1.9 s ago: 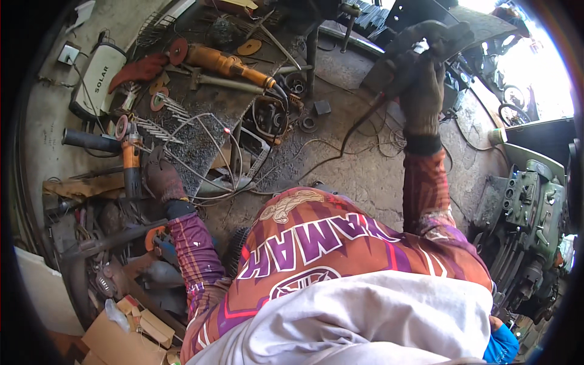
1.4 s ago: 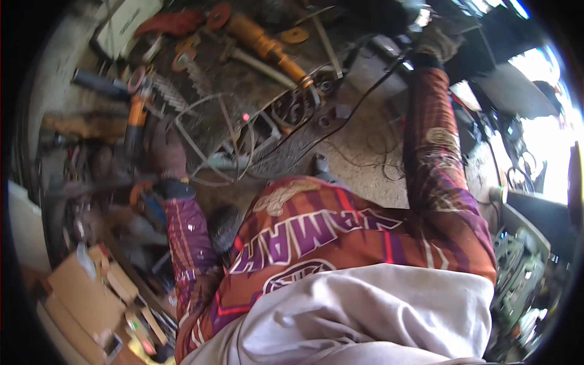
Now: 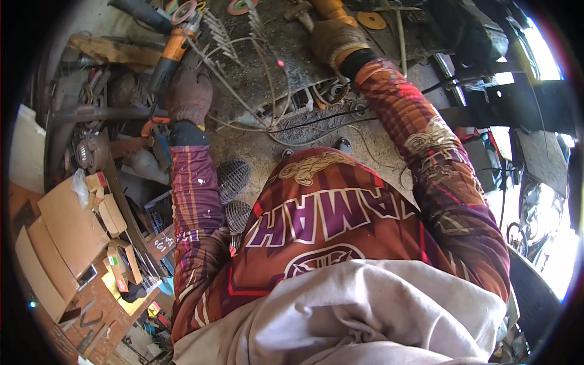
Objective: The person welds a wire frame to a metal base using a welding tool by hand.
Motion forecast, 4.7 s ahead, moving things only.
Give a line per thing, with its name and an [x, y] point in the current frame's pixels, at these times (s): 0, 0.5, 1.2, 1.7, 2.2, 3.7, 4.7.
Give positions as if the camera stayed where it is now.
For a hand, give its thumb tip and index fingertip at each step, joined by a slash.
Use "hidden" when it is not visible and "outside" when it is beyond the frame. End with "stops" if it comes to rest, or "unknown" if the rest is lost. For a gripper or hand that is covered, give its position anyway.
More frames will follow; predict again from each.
bent wire frame: [246, 84] [250, 86] [247, 87] [249, 103] stops
slim metal chipping hammer: [401, 36] [401, 36] [401, 39] [407, 43] [318, 80] [317, 79] [307, 88]
left hand: [197, 69]/[197, 56] [222, 55]/[214, 48] [216, 57]/[222, 48] [205, 72]/[204, 68] [214, 75]/[215, 71] [212, 77]/[213, 69] [211, 80]/[212, 73]
right hand: [318, 41]/[323, 36] [314, 44]/[330, 32] [396, 57]/[402, 52] [384, 78]/[381, 74] [325, 119]/[325, 106] [319, 115]/[321, 108] [314, 117]/[318, 108]

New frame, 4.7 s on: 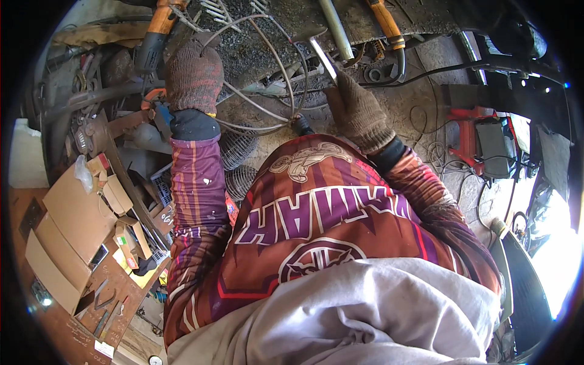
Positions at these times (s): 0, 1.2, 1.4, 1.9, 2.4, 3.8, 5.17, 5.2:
bent wire frame: [257, 73] [227, 66] [218, 80] [203, 93] [202, 87] [243, 49] [260, 70] [261, 69]
slim metal chipping hammer: [322, 57] [422, 5] [420, 3] outside [434, 63] stops
left hand: [206, 50]/[208, 42] [152, 76]/[148, 67] [147, 82]/[139, 75] [159, 60]/[139, 52] [159, 55]/[150, 49] [202, 23]/[198, 8] [246, 19]/[239, 13] [247, 17]/[240, 12]
right hand: [329, 91]/[334, 81] [419, 35]/[426, 22] [417, 25]/[422, 12] [413, 23]/[417, 12] [416, 24]/[423, 13] [485, 29]/[494, 41] [408, 180]/[427, 164] [409, 179]/[426, 164]

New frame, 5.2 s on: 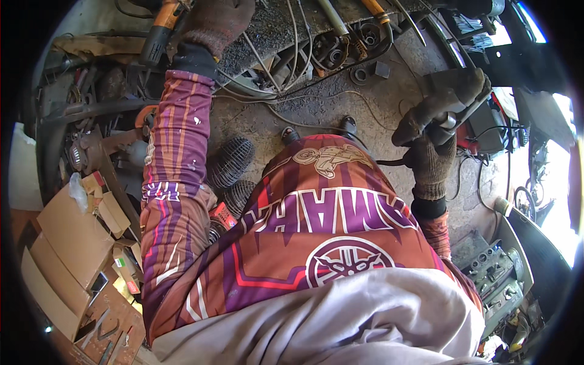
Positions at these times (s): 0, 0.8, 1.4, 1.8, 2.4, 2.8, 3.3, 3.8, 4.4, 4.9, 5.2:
welding electrode holder with rod: [443, 107] [428, 96] [414, 119] [411, 115] [416, 115] [412, 112] [391, 99] [390, 93] [400, 108] [401, 115] [401, 114]
left hand: outside [242, 8]/[234, 2] [240, 12]/[222, 2] [235, 6]/[224, 3] [238, 3]/[224, 2] [237, 4]/[223, 5] [238, 5]/[224, 5] [236, 11]/[227, 7] [238, 4]/[225, 5] [234, 4]/[221, 5] [232, 4]/[219, 5]
right hand: [419, 128]/[430, 114] [417, 115]/[423, 101] [399, 135]/[405, 119] [398, 132]/[401, 116] [401, 131]/[406, 115] [398, 128]/[403, 110] [386, 123]/[392, 103] [386, 113]/[395, 95] [391, 128]/[394, 109] [391, 134]/[394, 113] [392, 133]/[394, 114]

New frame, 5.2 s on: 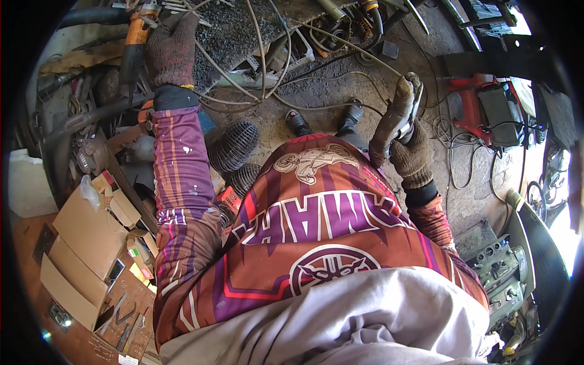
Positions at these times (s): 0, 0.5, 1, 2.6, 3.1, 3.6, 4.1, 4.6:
left hand: [192, 15]/[183, 15] [194, 16]/[184, 15] [192, 16]/[181, 15] [195, 20]/[184, 16] [192, 18]/[180, 18] [191, 18]/[181, 18] [191, 21]/[183, 19] [187, 28]/[185, 18]

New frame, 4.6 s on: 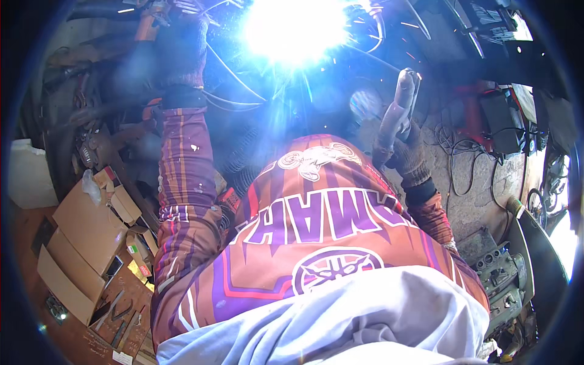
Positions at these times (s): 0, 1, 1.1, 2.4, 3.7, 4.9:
bent wire frame: [248, 57] [249, 53] [249, 53] [249, 56] [248, 48] [251, 44]
welding electrode holder with rod: [398, 113] [410, 115] [409, 115] [395, 116] [407, 111] [388, 140]
left hand: [199, 26]/[197, 16] [202, 22]/[196, 21] [201, 22]/[196, 20] [205, 19]/[197, 17] [205, 16]/[197, 15] [193, 63]/[194, 51]
right hand: [385, 135]/[387, 117] [391, 128]/[394, 114] [391, 128]/[393, 114] [384, 137]/[386, 116] [391, 128]/[394, 114] [372, 159]/[384, 140]

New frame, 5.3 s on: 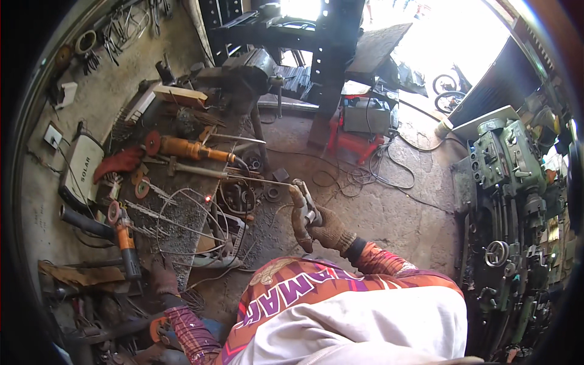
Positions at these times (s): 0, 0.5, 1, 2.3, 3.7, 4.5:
bent wire frame: [190, 226] [195, 240] [199, 228] [201, 233] [202, 230] hidden
welding electrode holder with rod: [303, 214] [325, 217] [322, 267] [272, 302] [260, 308] [262, 309]
left hand: [166, 257]/[162, 256] [165, 259]/[156, 257] [174, 246]/[170, 242] [178, 248]/[178, 240] [177, 249]/[175, 241] [174, 255]/[171, 245]
right hand: [306, 231]/[302, 215] [328, 234]/[323, 220] [311, 284]/[311, 262] [275, 308]/[272, 287] [265, 314]/[261, 296] [272, 310]/[263, 294]

